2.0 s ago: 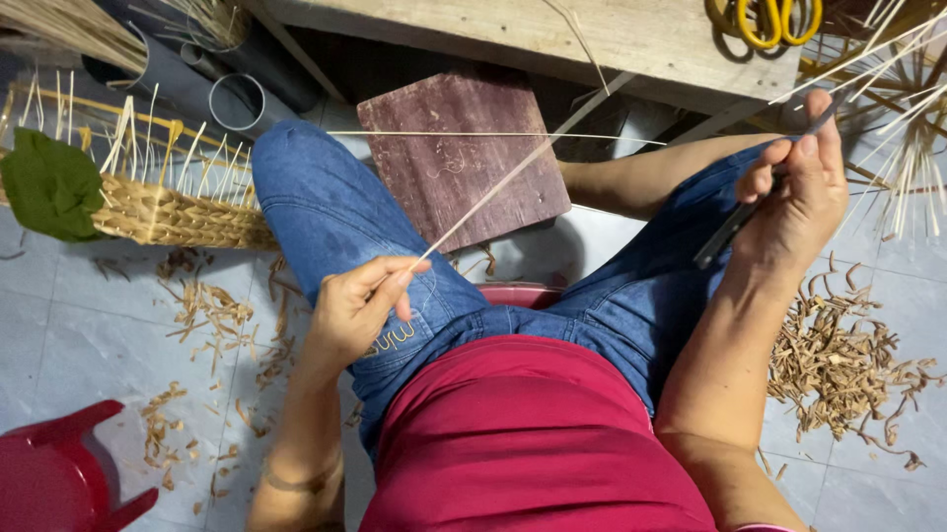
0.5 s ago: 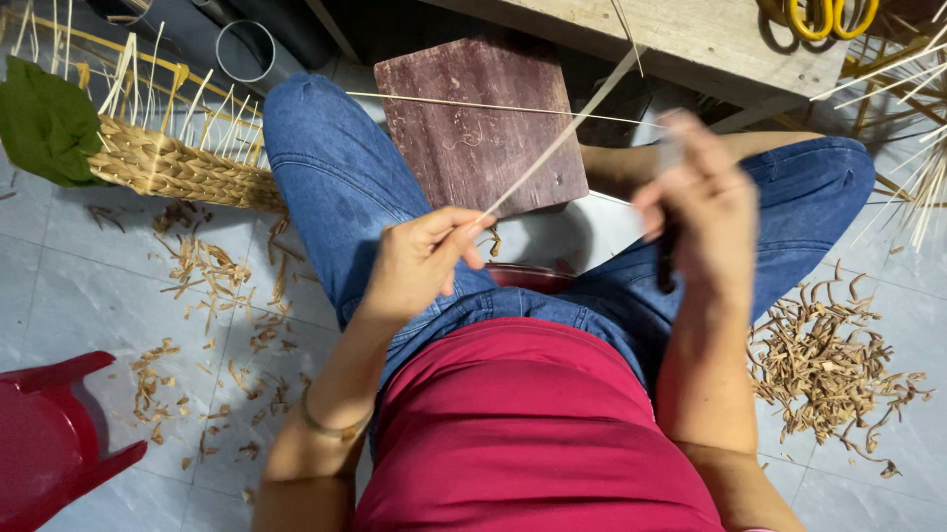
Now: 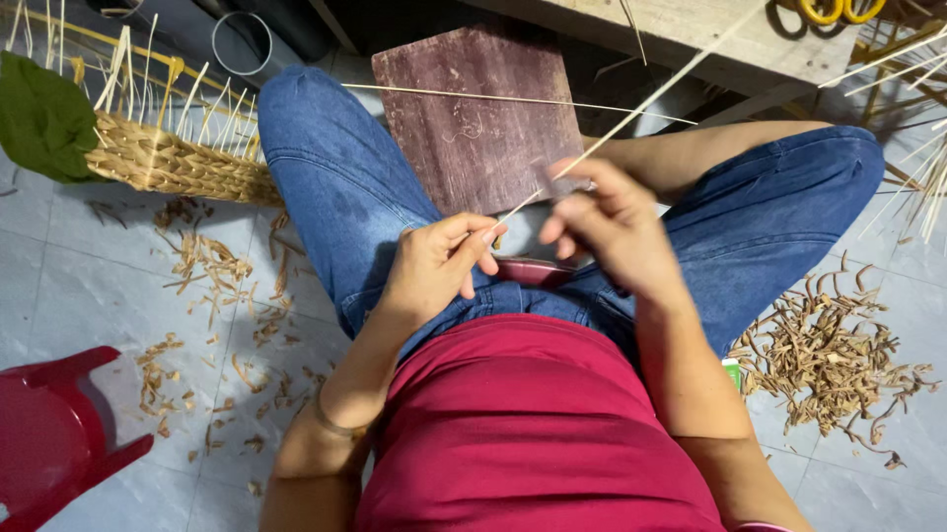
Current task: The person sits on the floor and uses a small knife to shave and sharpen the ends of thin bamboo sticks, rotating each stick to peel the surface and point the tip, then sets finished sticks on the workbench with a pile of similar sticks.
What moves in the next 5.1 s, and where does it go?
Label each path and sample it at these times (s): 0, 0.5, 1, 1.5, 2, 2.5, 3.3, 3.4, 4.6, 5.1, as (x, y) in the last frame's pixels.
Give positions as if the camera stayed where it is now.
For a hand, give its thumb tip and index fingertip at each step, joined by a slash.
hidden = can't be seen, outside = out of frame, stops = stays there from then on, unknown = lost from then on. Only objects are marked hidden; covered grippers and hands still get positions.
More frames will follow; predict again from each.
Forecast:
small black-handled knife: (580, 207) (688, 168) (599, 208) (583, 205) (578, 232) (539, 225) (523, 242) (534, 229) (519, 238) (581, 207)
thin bamboo stick: (621, 123) (626, 146) (647, 113) (657, 105) (609, 113) (614, 111) (609, 108) (629, 109) (581, 122) (583, 140)
left hand: (488, 235)/(502, 228) (473, 248)/(488, 241) (493, 230)/(508, 210) (482, 232)/(494, 224) (501, 222)/(514, 209) (481, 236)/(493, 221) (488, 231)/(497, 221) (485, 234)/(495, 221) (469, 244)/(488, 253) (451, 264)/(469, 273)
right hand: (561, 206)/(549, 174) (688, 129)/(694, 98) (585, 178)/(574, 150) (574, 186)/(563, 158) (571, 206)/(555, 173) (536, 218)/(517, 195) (527, 235)/(506, 209) (527, 222)/(508, 203) (508, 233)/(490, 215) (566, 180)/(548, 160)

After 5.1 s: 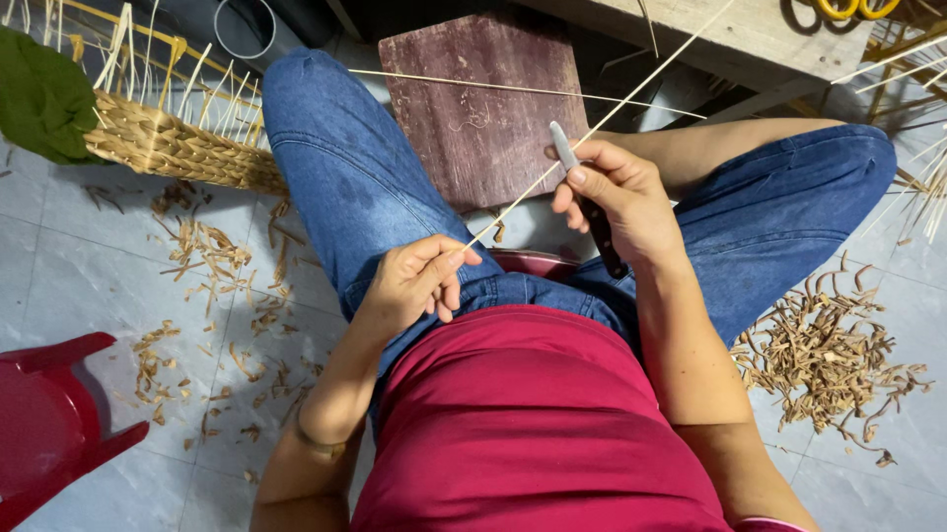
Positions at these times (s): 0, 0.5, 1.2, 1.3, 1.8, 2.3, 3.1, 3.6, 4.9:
small black-handled knife: (587, 199) (565, 223) (553, 224) (555, 220) (570, 214) (611, 236) (566, 227) (567, 224) (529, 260)
thin bamboo stick: (592, 132) (591, 131) (579, 112) (581, 112) (588, 115) (594, 113) (604, 116) (601, 115) (502, 182)
left hand: (455, 255)/(473, 264) (463, 247)/(481, 251) (491, 226)/(503, 216) (492, 227)/(504, 215) (495, 227)/(509, 220) (491, 228)/(505, 224) (496, 234)/(508, 224) (497, 234)/(510, 223) (485, 194)/(511, 203)
right hand: (574, 173)/(556, 151) (550, 202)/(532, 177) (544, 220)/(561, 151) (546, 215)/(563, 152) (563, 204)/(560, 167) (604, 209)/(616, 147) (556, 215)/(570, 168) (556, 214)/(556, 179) (528, 258)/(506, 237)

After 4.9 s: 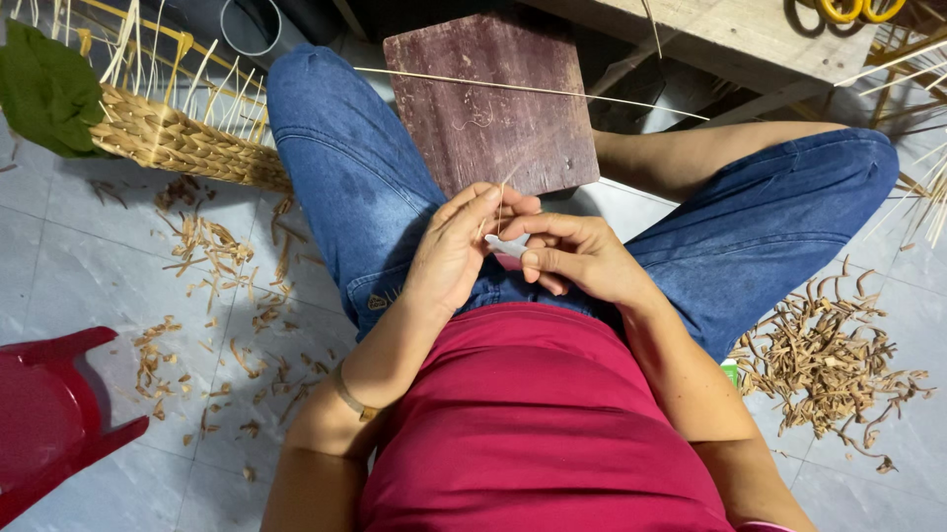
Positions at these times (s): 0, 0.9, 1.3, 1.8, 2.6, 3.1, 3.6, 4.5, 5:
small black-handled knife: (530, 259) (551, 322) (534, 249) (541, 230) (566, 258) (574, 217) (539, 233) (581, 222) (628, 205)
thin bamboo stick: (505, 180) (435, 71) (469, 67) (512, 65) (510, 28) (576, 125) (554, 145) (544, 171) (477, 210)
left hand: (487, 192)/(513, 202) (442, 122)/(466, 120) (471, 125)/(498, 121) (503, 151)/(525, 147) (460, 178)/(475, 167) (417, 271)/(434, 270) (401, 254)/(402, 210) (418, 238)/(432, 218) (415, 243)/(422, 236)
right hand: (530, 257)/(508, 236) (550, 323)/(523, 317) (525, 251)/(518, 182) (533, 223)/(511, 182) (560, 250)/(548, 211) (561, 181)/(549, 152) (531, 210)/(521, 177) (571, 189)/(563, 160) (628, 164)/(626, 133)

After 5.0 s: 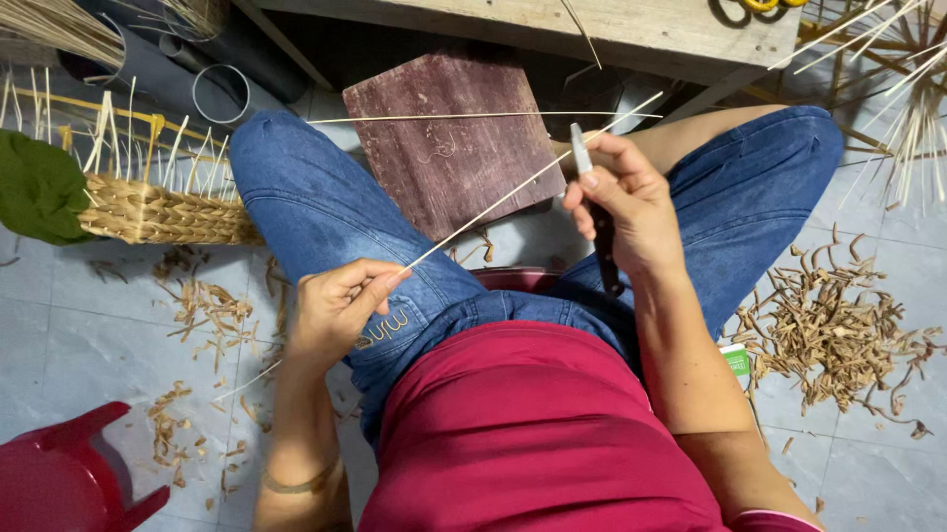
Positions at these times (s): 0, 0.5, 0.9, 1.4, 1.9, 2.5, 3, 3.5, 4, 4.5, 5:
small black-handled knife: (596, 210) (709, 177) (522, 245) (628, 206) (678, 209) (645, 205) (594, 246) (602, 214) (657, 211) (587, 219) (704, 170)
thin bamboo stick: (451, 236) (425, 238) (481, 232) (462, 256) (456, 238) (447, 259) (458, 230) (467, 241) (444, 238) (468, 233) (406, 235)
left hand: (397, 276)/(404, 268) (384, 272)/(395, 266) (441, 266)/(451, 261) (420, 281)/(428, 279) (403, 276)/(413, 271) (405, 282)/(417, 280) (419, 260)/(429, 257) (428, 267)/(436, 265) (412, 263)/(422, 256) (418, 266)/(421, 260) (379, 264)/(390, 257)
right hand: (589, 171)/(582, 142) (714, 132)/(729, 92) (515, 241)/(496, 205) (623, 171)/(612, 149) (683, 167)/(689, 114) (647, 166)/(639, 138) (576, 212)/(563, 169) (593, 181)/(581, 160) (655, 174)/(648, 138) (576, 186)/(563, 164) (706, 135)/(698, 112)

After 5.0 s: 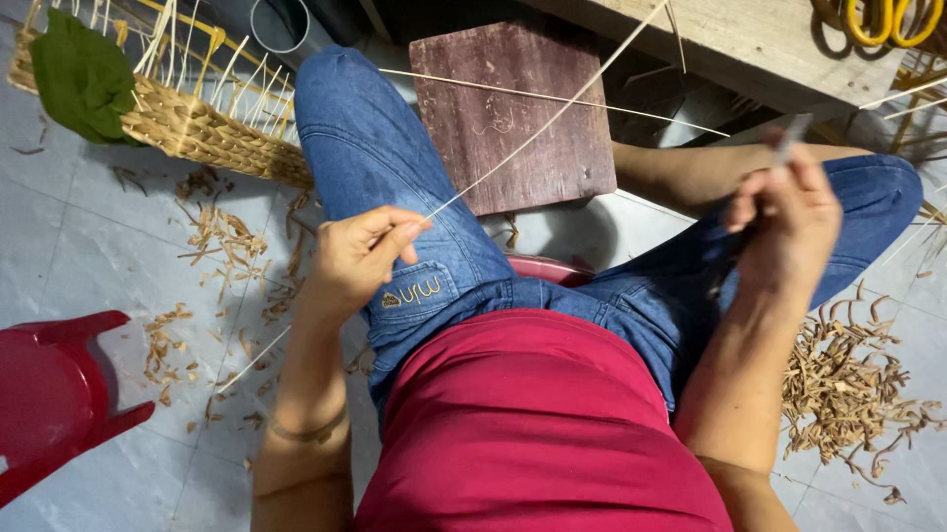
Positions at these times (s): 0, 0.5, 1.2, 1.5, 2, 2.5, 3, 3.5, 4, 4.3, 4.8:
small black-handled knife: (759, 199) (582, 229) (576, 240) (571, 240) (582, 235) (645, 217) (737, 200) (770, 183) (599, 156) (571, 165) (646, 139)
thin bamboo stick: (447, 204) (488, 219) (515, 193) (526, 187) (596, 153) (605, 154) (579, 156) (643, 78) (602, 96) (570, 99) (483, 79)
left hand: (414, 228)/(426, 223) (447, 240)/(457, 240) (468, 224)/(474, 215) (496, 225)/(489, 190) (467, 186)/(464, 183) (333, 188)/(329, 194) (202, 196)/(202, 207) (153, 253)/(148, 261) (234, 190)/(180, 164) (375, 104)/(368, 74) (534, 157)/(540, 135)
right hand: (772, 164)/(768, 139) (572, 198)/(562, 168) (564, 214)/(551, 164) (561, 210)/(549, 171) (578, 199)/(567, 162) (654, 175)/(655, 132) (756, 168)/(775, 125) (798, 133)/(825, 101) (607, 104)/(623, 75) (573, 110)/(571, 87) (630, 98)/(630, 88)

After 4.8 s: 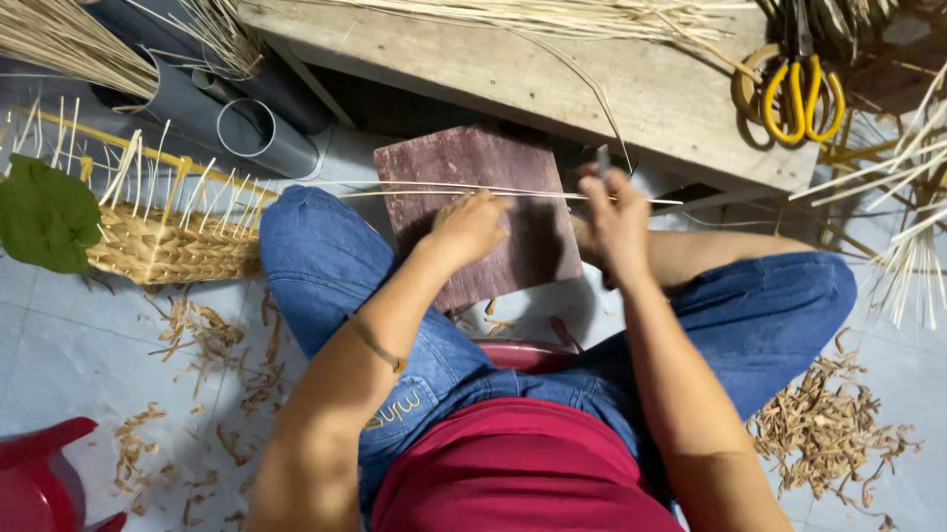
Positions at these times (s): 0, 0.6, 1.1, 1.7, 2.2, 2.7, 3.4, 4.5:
small black-handled knife: (605, 214) (669, 143) (775, 195) (681, 220) (551, 267) (551, 301) (542, 258) (676, 191)
wider bamboo stick: hidden (633, 88) (757, 65) (612, 64) (436, 113) (473, 173) (539, 177) (464, 237)
left hand: (502, 231)/(507, 210) (525, 204)/(524, 185) (519, 184)/(516, 166) (531, 170)/(544, 146) (455, 139)/(463, 117) (425, 302)/(452, 273) (355, 362)/(374, 339) (382, 317)/(400, 304)
right hand: (586, 179)/(586, 169) (633, 108)/(636, 109) (790, 141)/(786, 152) (663, 207)/(672, 201) (533, 216)/(509, 232) (514, 263)/(476, 219) (518, 219)/(498, 196) (694, 125)/(688, 99)

